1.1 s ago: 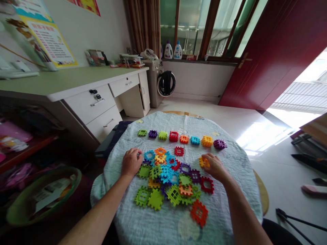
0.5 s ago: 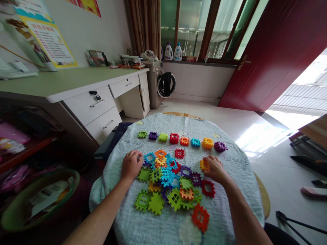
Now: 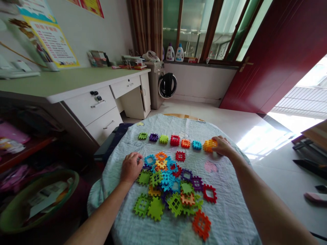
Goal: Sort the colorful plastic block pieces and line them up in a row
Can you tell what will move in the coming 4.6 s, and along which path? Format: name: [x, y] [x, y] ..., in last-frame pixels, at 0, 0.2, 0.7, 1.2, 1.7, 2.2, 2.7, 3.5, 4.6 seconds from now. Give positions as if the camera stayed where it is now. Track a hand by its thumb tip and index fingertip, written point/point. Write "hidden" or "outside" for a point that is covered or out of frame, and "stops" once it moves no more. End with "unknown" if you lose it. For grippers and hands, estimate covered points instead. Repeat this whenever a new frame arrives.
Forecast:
purple frame block piece: [188, 175] [188, 175] [188, 175] [188, 175] [187, 175] [191, 166] stops
light blue block piece: [167, 178] [167, 178] [167, 178] [167, 178] [167, 178] [167, 178] [167, 178] [167, 178] [168, 170]
right hand: [213, 148]/[211, 140] [212, 147]/[209, 139] [213, 147]/[211, 136] [205, 182]/[199, 172] [192, 180]/[188, 173] [192, 172]/[189, 164] [190, 173]/[187, 166] [178, 188]/[171, 182] [176, 178]/[171, 167]

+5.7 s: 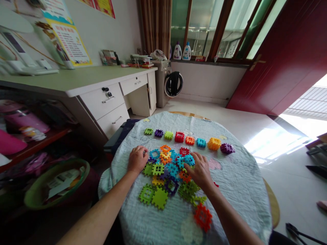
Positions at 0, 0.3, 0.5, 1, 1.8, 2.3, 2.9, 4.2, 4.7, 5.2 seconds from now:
light blue block piece: [189, 160] [189, 160] [191, 159] [193, 159] hidden hidden hidden hidden [201, 140] [202, 141]
right hand: [186, 163]/[189, 154] [188, 162]/[189, 155] [190, 163]/[189, 153] [193, 162]/[192, 155] [185, 166]/[181, 155] stops

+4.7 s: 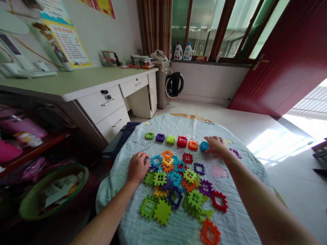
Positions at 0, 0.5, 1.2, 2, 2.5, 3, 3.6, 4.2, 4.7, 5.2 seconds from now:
green window block piece: [190, 176] [190, 176] [190, 176] [190, 176] [189, 177] [195, 172] hidden hidden hidden [202, 172]
orange window block piece: [189, 185] [189, 185] [189, 185] [189, 185] [188, 185] [196, 182] hidden hidden hidden [203, 186]
light blue frame block piece: [180, 166] [180, 166] [180, 166] [180, 166] [180, 166] [180, 166] [185, 171] [194, 170] stops
right hand: [206, 150]/[203, 140] [208, 151]/[203, 138] [212, 179]/[206, 171] [208, 181]/[200, 177] [190, 183]/[187, 178] [198, 178]/[190, 174] [189, 175]/[182, 171] [196, 168]/[190, 164] [190, 175]/[186, 171] [181, 188]/[174, 176]

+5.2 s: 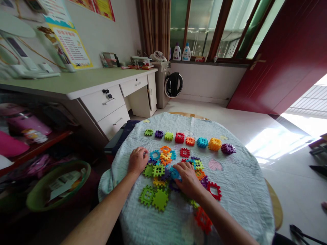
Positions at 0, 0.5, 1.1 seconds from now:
light blue lattice block piece: [175, 173] [189, 161] [190, 163]
right hand: [178, 179]/[172, 168] [193, 164]/[189, 153] [197, 169]/[189, 156]

